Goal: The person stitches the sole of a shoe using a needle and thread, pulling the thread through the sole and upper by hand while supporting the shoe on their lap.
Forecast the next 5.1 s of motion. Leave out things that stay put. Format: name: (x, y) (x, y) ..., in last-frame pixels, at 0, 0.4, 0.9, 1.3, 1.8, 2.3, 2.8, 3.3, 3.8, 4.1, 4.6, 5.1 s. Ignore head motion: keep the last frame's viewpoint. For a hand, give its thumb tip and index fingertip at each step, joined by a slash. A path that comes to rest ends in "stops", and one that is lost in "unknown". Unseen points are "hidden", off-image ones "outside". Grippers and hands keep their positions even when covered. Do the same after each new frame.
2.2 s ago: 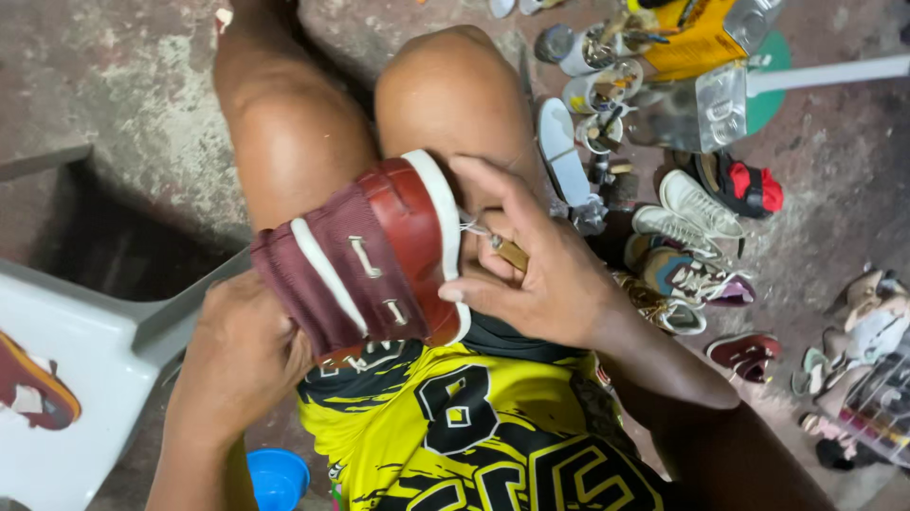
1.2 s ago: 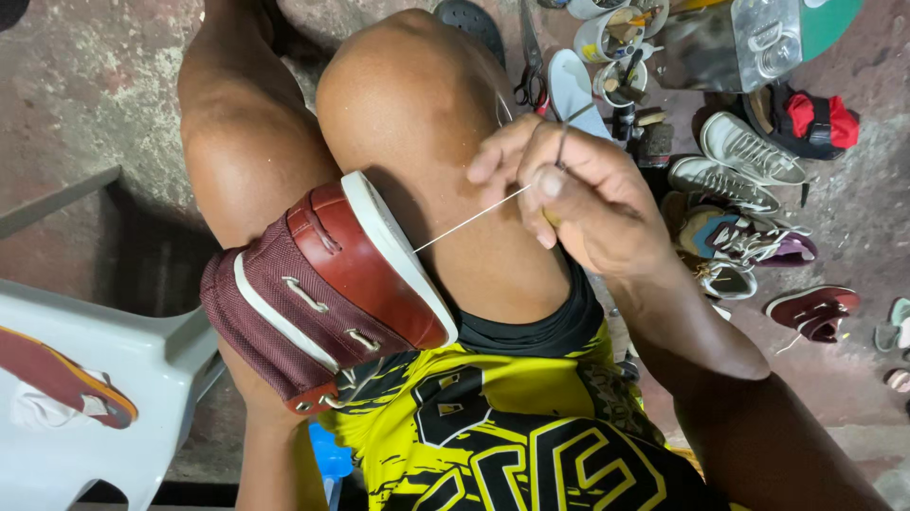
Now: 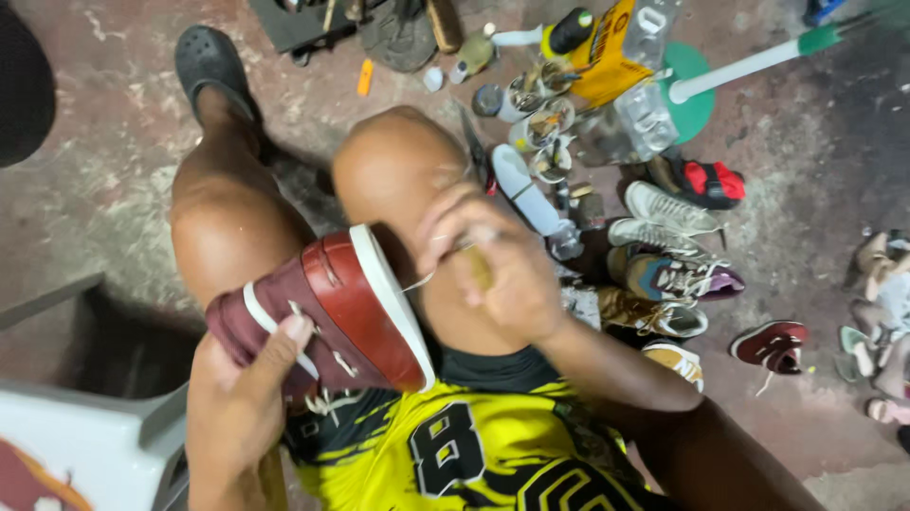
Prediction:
maroon high-top shoe with white sole: (330, 315) (309, 351) (309, 369) (304, 365) (317, 338) (303, 317) (270, 289) (271, 302) (291, 321) (355, 339) (345, 347) (336, 334)
stitching awl with wooden handle: (472, 258) (562, 234) (365, 387) (360, 376) (416, 326) (402, 298) (387, 282) (396, 275) (395, 281) (471, 273) (473, 265) (466, 264)
white stitching thread: (422, 280) (477, 229) (444, 220) (444, 220) (444, 220) (444, 220) (444, 220) (444, 220) (444, 220) (267, 359) (274, 317) (442, 209)
left hand: (299, 322)/(299, 290) (242, 368)/(244, 292) (250, 388)/(256, 296) (268, 380)/(265, 294) (333, 342)/(317, 293) (366, 321)/(343, 273) (345, 306)/(334, 269) (345, 306)/(334, 277) (331, 329)/(330, 290) (133, 375)/(149, 383) (309, 367)/(310, 346) (252, 332)/(282, 318)
right hand: (473, 226)/(447, 252) (564, 230)/(550, 211) (407, 383)/(342, 383) (397, 380)/(334, 373) (435, 341)/(386, 317) (417, 302)/(376, 287) (391, 288)/(365, 278) (377, 286)/(379, 285) (392, 293)/(371, 285) (449, 284)/(437, 272) (446, 284)/(440, 272) (444, 277)/(430, 272)

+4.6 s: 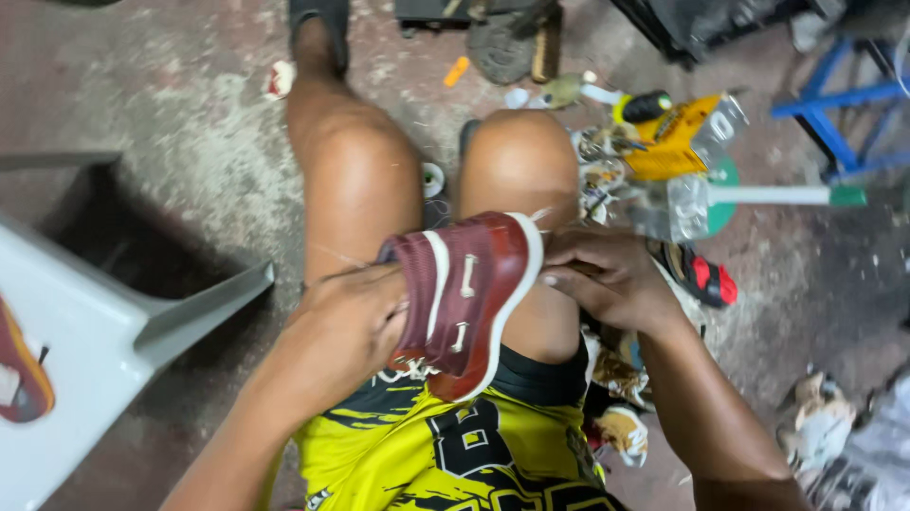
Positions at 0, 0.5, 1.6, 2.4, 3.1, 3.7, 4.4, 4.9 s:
maroon high-top shoe with white sole: (462, 301) (460, 285) (443, 280) (442, 275) (416, 286) (506, 250) stops
stitching awl with wooden handle: (576, 267) (572, 263) (544, 264) (534, 267) (588, 258) (557, 275) (516, 261) (577, 266)
white stitching thread: (344, 258) (533, 211) (509, 212) (516, 214) (492, 282) (495, 272) (512, 200) (516, 230)
left hand: (409, 311)/(416, 291) (359, 261)/(383, 258) (388, 300)/(378, 252) (403, 319)/(401, 265) (327, 281)/(325, 269) (523, 263)/(537, 237) (455, 262)/(459, 223) (530, 289)/(547, 197)
right hand: (542, 276)/(540, 264) (547, 269)/(537, 260) (544, 272)/(531, 257) (513, 291)/(541, 261) (560, 258)/(607, 249) (547, 295)/(584, 277) (508, 267)/(509, 245) (532, 278)/(536, 271)

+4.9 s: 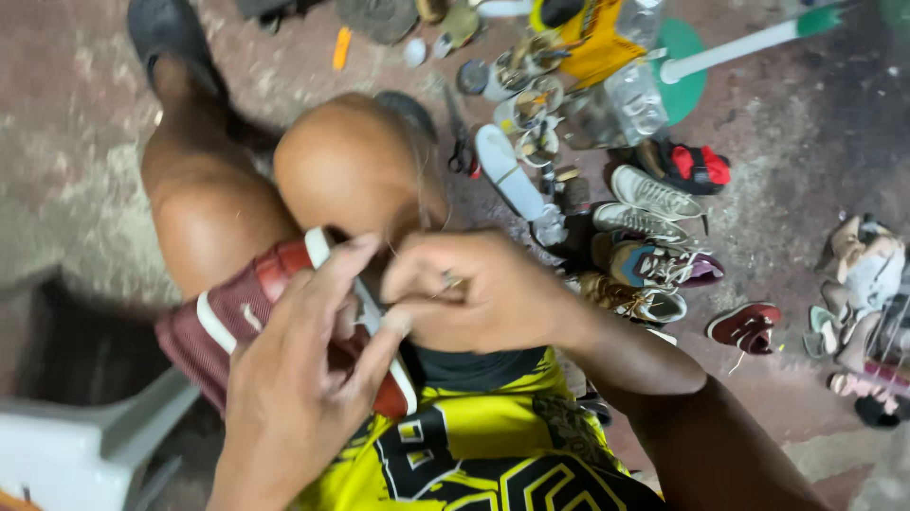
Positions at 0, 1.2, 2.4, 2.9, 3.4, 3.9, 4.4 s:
maroon high-top shoe with white sole: (287, 326) (287, 326) (231, 364) (239, 359) (257, 355) (307, 313) (317, 330)
stitching awl with wooden handle: (449, 282) (481, 286) (402, 274) (408, 273) (419, 277) (432, 273) (477, 235)
white stitching thread: (412, 241) (415, 293) (224, 374) (179, 377) (399, 272) (398, 270) (424, 246)
left hand: (403, 325)/(366, 235) (428, 323)/(365, 220) (241, 359)/(212, 387) (108, 383)/(105, 418) (273, 359)/(280, 334) (289, 329)/(266, 304) (311, 368)/(270, 317)
right hand: (398, 316)/(405, 303) (464, 274)/(441, 234) (355, 328)/(331, 236) (358, 325)/(335, 236) (376, 320)/(362, 201) (403, 317)/(393, 252) (470, 207)/(457, 225)

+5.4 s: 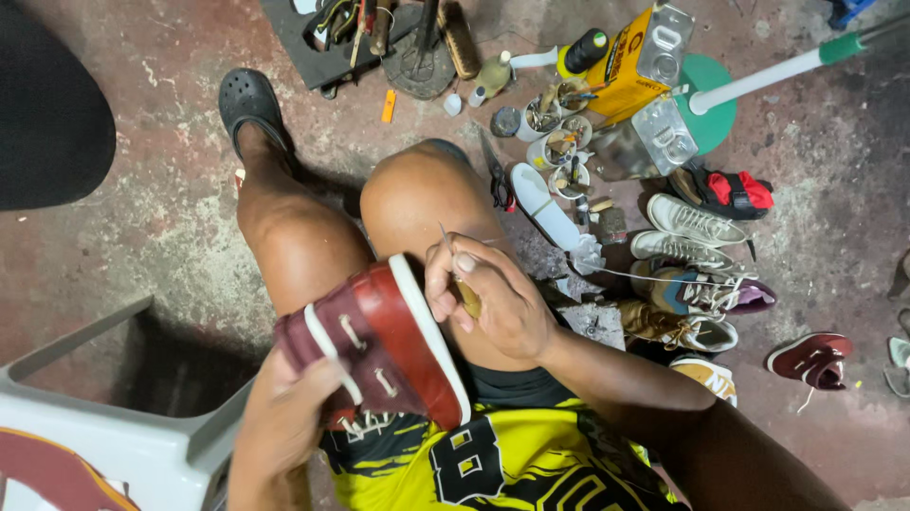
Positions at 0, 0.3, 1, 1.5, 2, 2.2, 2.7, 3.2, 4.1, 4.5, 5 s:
maroon high-top shoe with white sole: (373, 348) (362, 349) (362, 368) (362, 348) (361, 335) (360, 337) (361, 332) (363, 336) (366, 336) (328, 361) (390, 352)
stitching awl with wooden handle: (462, 287) (562, 265) (409, 373) (442, 342) (439, 313) (433, 309) (425, 301) (431, 292) (399, 302) (382, 327) (479, 291)
white stitching thread: (611, 273) (480, 277) (510, 285) (510, 285) (510, 285) (510, 285) (510, 285) hidden hidden hidden (257, 373)
left hand: (352, 352)/(355, 320) (322, 340)/(323, 297) (311, 371)/(320, 304) (367, 352)/(350, 311) (404, 335)/(386, 296) (401, 337)/(386, 292) (398, 325)/(385, 293) (394, 322)/(383, 293) (385, 318)/(380, 288) (365, 302)/(371, 273) (177, 382)/(193, 379)
right hand: (463, 254)/(443, 293) (552, 240)/(525, 239) (426, 378)/(383, 368) (466, 357)/(418, 335) (456, 317)/(414, 302) (449, 318)/(411, 303) (433, 308)/(413, 299) (411, 302)/(406, 294) (402, 321)/(375, 291) (384, 334)/(369, 317) (458, 298)/(452, 290)

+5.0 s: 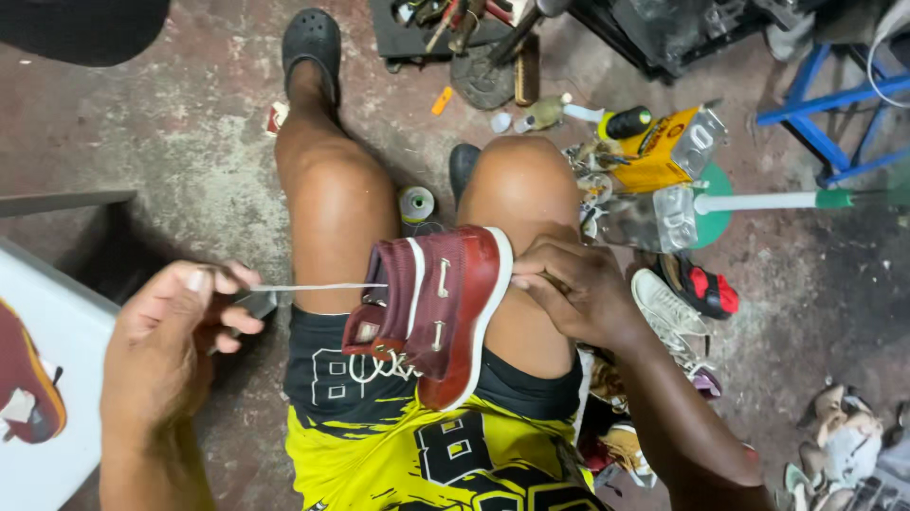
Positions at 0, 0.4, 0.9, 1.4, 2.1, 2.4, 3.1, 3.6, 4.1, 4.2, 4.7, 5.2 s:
maroon high-top shoe with white sole: (434, 312) (448, 291) (436, 298) (458, 295) (449, 294) (450, 296) (448, 286) (437, 294) (446, 281) (471, 257) stops
stitching awl with wooden handle: (540, 277) (519, 279) (541, 274) (538, 285) (536, 279) (538, 282) (527, 281) (539, 273) (583, 279) (578, 284) (540, 280) (564, 295)
white stitching thread: (316, 287) (334, 292) (355, 297) (686, 308) (656, 286) (651, 286) (648, 271) (578, 275) (515, 279) (512, 279) (546, 261) (545, 282)
left hand: (212, 275)/(227, 279) (429, 260)/(447, 251) (354, 268)/(375, 267) (382, 301)/(389, 281) (407, 295)/(414, 259) (401, 308)/(400, 270) (409, 301)/(408, 268) (414, 307)/(413, 262) (337, 287)/(341, 272) (307, 275)/(305, 266) (518, 278)/(523, 266) (494, 300)/(503, 225)
right hand: (517, 278)/(513, 269) (500, 283)/(498, 275) (512, 278)/(512, 271) (523, 292)/(518, 282) (531, 283)/(520, 274) (532, 288)/(519, 277) (502, 297)/(524, 273) (507, 298)/(554, 275) (560, 282)/(602, 279) (556, 288)/(590, 281) (534, 327)/(538, 302) (522, 302)/(525, 293)

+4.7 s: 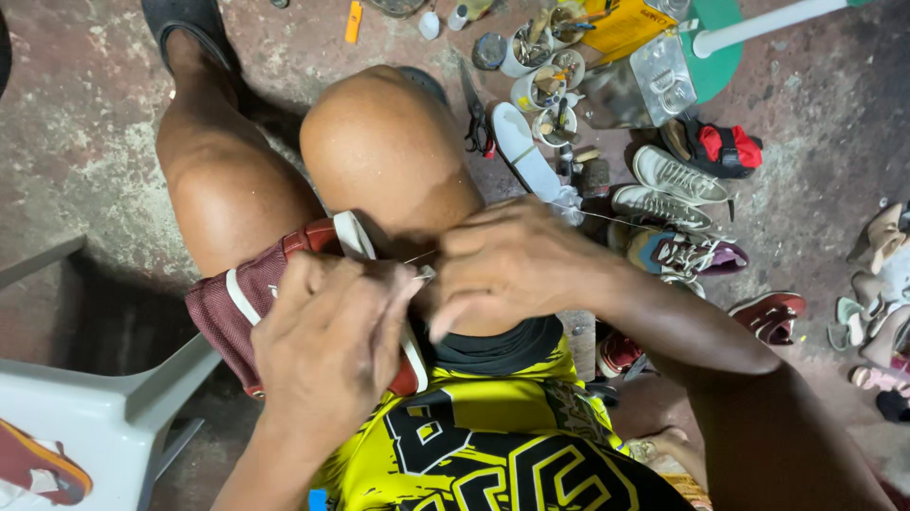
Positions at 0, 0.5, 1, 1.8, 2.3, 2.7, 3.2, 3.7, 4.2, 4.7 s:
maroon high-top shoe with white sole: (301, 309) (301, 309) (301, 309) (301, 309) (314, 335) (322, 325) (297, 321) (319, 322) (290, 331) (308, 314)
stitching awl with wooden handle: (444, 270) (472, 284) (654, 192) (474, 271) (439, 264) (444, 238) (431, 253) (437, 238) (434, 266) (431, 267)
white stitching thread: (424, 264) (405, 309) (407, 288) (409, 297) (416, 268) (244, 321) (225, 326) (155, 332) (397, 259) (396, 267)
left hand: (407, 284)/(402, 274) (387, 317)/(353, 238) (425, 330)/(354, 240) (412, 329)/(364, 252) (273, 351)/(283, 330) (155, 350)/(192, 354) (192, 336)/(161, 396) (144, 354)/(114, 357) (271, 340)/(273, 309) (276, 307)/(270, 293)
right hand: (443, 333)/(449, 294) (420, 310)/(422, 298) (627, 193)/(631, 192) (447, 268)/(422, 224) (388, 315)/(372, 213) (388, 294)/(376, 204) (374, 297)/(362, 214) (391, 289)/(375, 206) (400, 321)/(389, 183) (391, 321)/(381, 240)

